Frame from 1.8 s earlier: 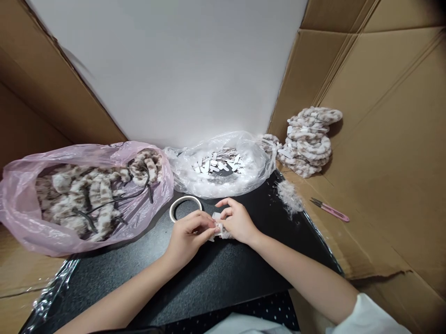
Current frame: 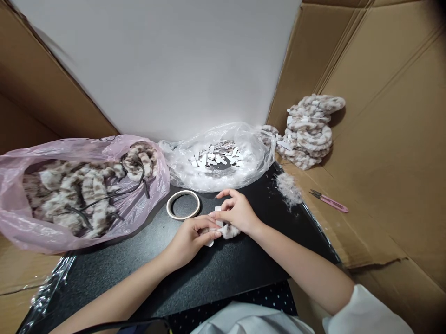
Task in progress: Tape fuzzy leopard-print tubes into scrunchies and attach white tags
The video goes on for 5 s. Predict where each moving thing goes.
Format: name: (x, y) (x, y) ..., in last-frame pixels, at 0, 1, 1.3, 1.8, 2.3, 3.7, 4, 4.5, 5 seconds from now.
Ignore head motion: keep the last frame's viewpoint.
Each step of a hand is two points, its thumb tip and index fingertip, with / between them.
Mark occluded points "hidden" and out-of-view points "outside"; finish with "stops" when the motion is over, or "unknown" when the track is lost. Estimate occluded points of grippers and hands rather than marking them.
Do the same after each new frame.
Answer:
fuzzy leopard-print scrunchie: (223, 226) (207, 222) (200, 229) (201, 230) (201, 216) (218, 225) (217, 220) (212, 216) (212, 221)
left hand: (221, 232)/(222, 236) (213, 222)/(203, 221) (209, 223)/(206, 221) (206, 231)/(205, 225) (204, 223)/(200, 224) (211, 232)/(215, 234) (208, 228)/(212, 232) (209, 225)/(212, 228) (212, 226)/(213, 239)
right hand: (207, 216)/(217, 200) (206, 232)/(211, 227) (205, 234)/(212, 230) (205, 236)/(213, 224) (216, 233)/(216, 220) (211, 219)/(221, 200) (213, 227)/(222, 207) (220, 226)/(216, 224) (221, 227)/(215, 229)

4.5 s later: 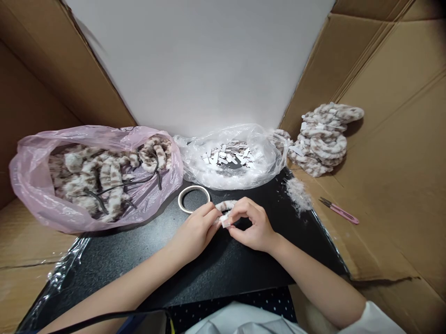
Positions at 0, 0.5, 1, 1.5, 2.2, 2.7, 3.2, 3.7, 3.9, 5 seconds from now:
fuzzy leopard-print scrunchie: (224, 212) (224, 217) (225, 220) (234, 233) (234, 237) (230, 225) (227, 223) (234, 227) (237, 236) (227, 230)
left hand: (220, 220)/(222, 224) (225, 222)/(224, 235) (223, 228)/(221, 235) (226, 232)/(225, 231) (224, 241)/(233, 240) (222, 235)/(229, 235) (223, 227)/(223, 232) (221, 228)/(219, 235) (225, 239)/(226, 243) (217, 209)/(213, 226)
right hand: (232, 223)/(230, 220) (232, 224)/(228, 225) (234, 214)/(231, 206) (226, 228)/(220, 223) (227, 236)/(224, 221) (226, 224)/(232, 205) (227, 228)/(234, 208) (229, 223)/(231, 210) (229, 241)/(227, 218) (236, 196)/(225, 206)

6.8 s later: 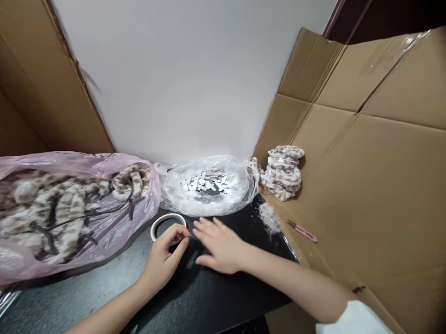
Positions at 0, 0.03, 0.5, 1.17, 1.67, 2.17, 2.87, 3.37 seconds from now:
clear plastic bag of white tags: (207, 186) (207, 186) (207, 186) (217, 189) (219, 180) (222, 183) (216, 188) (216, 188)
left hand: (189, 236)/(189, 239) (188, 236)/(189, 238) (185, 236)/(187, 237) (203, 200)/(202, 204) (206, 167)/(205, 168) (199, 175)/(197, 176) (204, 216)/(207, 199) (292, 208)/(290, 206)
right hand: (200, 251)/(193, 227) (194, 255)/(189, 229) (237, 238)/(238, 219) (196, 262)/(196, 237) (185, 229)/(194, 210) (219, 230)/(228, 211) (275, 216)/(253, 200) (308, 210)/(283, 192)

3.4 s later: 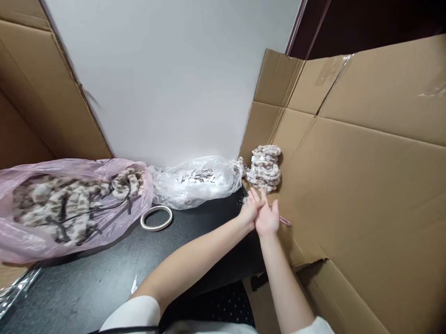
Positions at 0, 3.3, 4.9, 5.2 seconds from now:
right hand: (277, 198)/(259, 185) (195, 214)/(193, 196) unknown

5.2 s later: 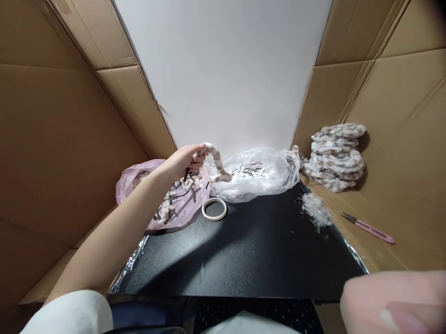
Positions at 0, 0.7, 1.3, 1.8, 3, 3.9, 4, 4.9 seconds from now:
fuzzy leopard-print tube: (214, 156) (235, 166) (236, 197) (231, 208) (223, 228) (211, 214) (219, 214) (225, 214)
left hand: (207, 146)/(206, 155) (228, 159)/(227, 170) (197, 182)/(190, 190) unknown

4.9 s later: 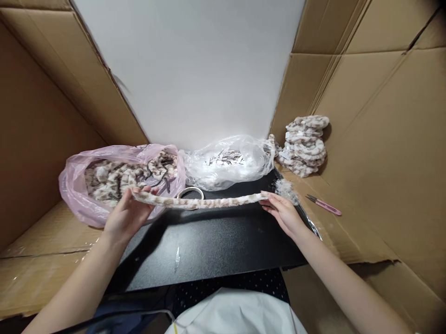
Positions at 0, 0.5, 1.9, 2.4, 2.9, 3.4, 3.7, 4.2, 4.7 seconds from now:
fuzzy leopard-print tube: (201, 203) (206, 249) (206, 240) (201, 243) (200, 245) stops
small white tag: hidden hidden hidden hidden hidden hidden (227, 155) (230, 190) (228, 196)
left hand: (135, 183)/(136, 196) (174, 189)/(173, 207) (214, 206)/(212, 192) (222, 187)/(227, 198) (225, 190)/(229, 199) (225, 192)/(228, 199) (224, 192)/(227, 199) (227, 193)/(228, 201) (229, 196)/(228, 205)
right hand: (266, 196)/(260, 194) (238, 190)/(236, 198) (225, 187)/(226, 202) (233, 162)/(229, 162) (226, 165)/(228, 160) (223, 166)/(226, 163) (229, 157)/(228, 159) (231, 188)/(232, 190) (228, 195)/(229, 193)

